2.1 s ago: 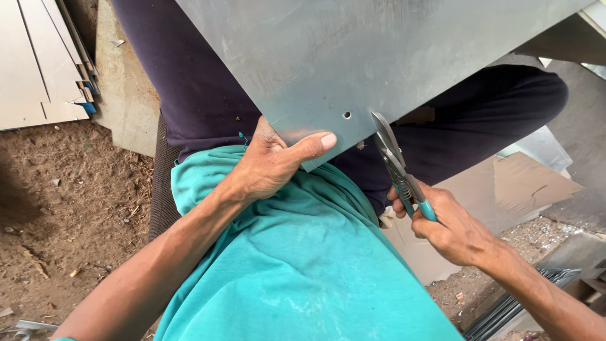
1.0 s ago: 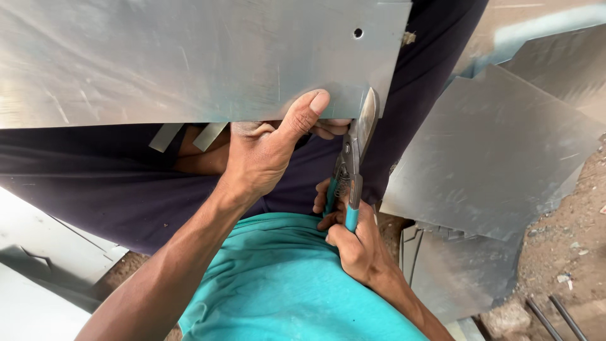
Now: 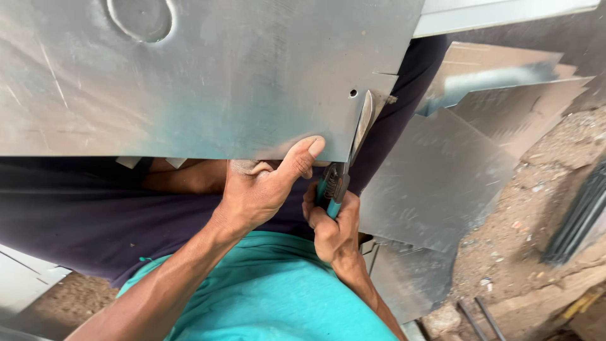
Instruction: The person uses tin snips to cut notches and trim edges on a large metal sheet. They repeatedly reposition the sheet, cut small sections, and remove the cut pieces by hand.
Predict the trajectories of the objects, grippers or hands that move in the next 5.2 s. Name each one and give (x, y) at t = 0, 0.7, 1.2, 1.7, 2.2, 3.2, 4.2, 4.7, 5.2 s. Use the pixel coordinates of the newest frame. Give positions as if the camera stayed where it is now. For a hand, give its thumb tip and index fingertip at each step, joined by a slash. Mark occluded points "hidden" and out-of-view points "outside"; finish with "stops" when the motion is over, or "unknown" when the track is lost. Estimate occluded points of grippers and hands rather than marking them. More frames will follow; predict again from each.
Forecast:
large metal sheet: (204, 66) (174, 67) (203, 27) (281, 20) (304, 23) (185, 168) (214, 148) (185, 81) (217, 70)
tin snips with teal handles: (346, 161) (378, 196) (408, 189) (403, 168) (412, 166) (297, 231) (315, 223) (380, 193) (383, 185)
long shiny metal strip: (376, 118) (410, 96) hidden hidden hidden (335, 137) stops
small metal corner offcut: hidden hidden hidden hidden hidden (207, 255) (194, 246) hidden hidden
left hand: (315, 147)/(318, 145) (374, 124)/(374, 117) (338, 149)/(339, 146) (421, 128)/(415, 119) (444, 125)/(434, 125) (212, 260)/(197, 233) (199, 257)/(189, 233) (335, 145)/(334, 135) (321, 142)/(323, 128)
right hand: (320, 212)/(312, 208) (360, 237)/(355, 232) (387, 240)/(374, 229) (371, 227)/(356, 206) (374, 220)/(364, 209) (330, 276)/(312, 242) (345, 248)/(350, 248) (369, 261)/(351, 232) (365, 247)/(356, 244)

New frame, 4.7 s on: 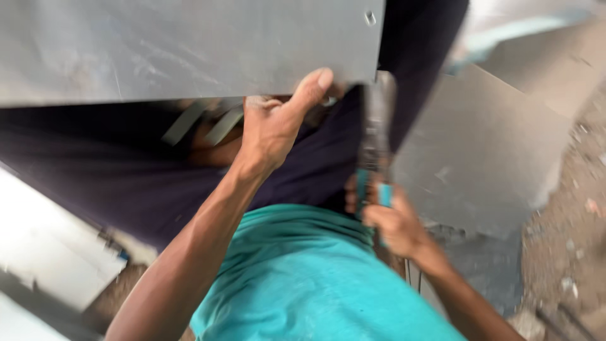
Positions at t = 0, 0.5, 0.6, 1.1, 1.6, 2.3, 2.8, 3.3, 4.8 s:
large metal sheet: (189, 43) (226, 37) (217, 39) (218, 64) (201, 76) (188, 55) (232, 38) (24, 163) (46, 152)
tin snips with teal handles: (376, 147) (375, 141) (377, 144) (351, 155) (367, 133) (357, 131) (405, 150) (329, 165) (327, 126)
left hand: (320, 86)/(322, 83) (311, 92)/(314, 82) (219, 88)/(230, 80) (227, 101)/(250, 97) (235, 98)/(254, 90) (325, 86)/(326, 71) (208, 121)/(200, 101) (115, 159)/(136, 154) (256, 108)/(269, 100)
right hand: (369, 212)/(351, 188) (365, 200)/(357, 200) (370, 206)/(358, 199) (362, 213)/(346, 195) (382, 182)/(375, 181) (333, 187)/(334, 176) (382, 205)/(374, 200) (328, 218)/(316, 212) (309, 194)/(311, 192)

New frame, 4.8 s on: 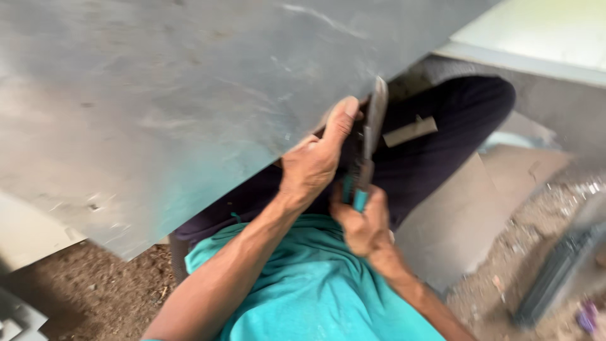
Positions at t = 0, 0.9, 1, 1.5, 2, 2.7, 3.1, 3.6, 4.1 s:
large metal sheet: (189, 85) outside outside (171, 14) (313, 18) (367, 29) (344, 35) (326, 36) (334, 25)
tin snips with teal handles: (366, 147) (352, 208) stops
small dark metal marking plate: (361, 141) (361, 141) (361, 141) (361, 141) (409, 132) (490, 118) (469, 109) (471, 96) (457, 102)
left hand: (343, 113)/(347, 108) (340, 165)/(337, 141) (294, 181)/(276, 144) (62, 162)/(46, 169) (279, 134)/(275, 139) (381, 133)/(370, 146) (370, 134)/(363, 145) (369, 130)/(366, 133) (371, 130)/(363, 134)
right hand: (346, 203)/(344, 202) (397, 169)/(407, 150) (397, 166)/(410, 145) (395, 147)/(402, 122) (372, 151)/(375, 135) (466, 132)/(479, 124) (461, 118)/(468, 113) (467, 114)/(466, 106) (464, 125)/(467, 111)

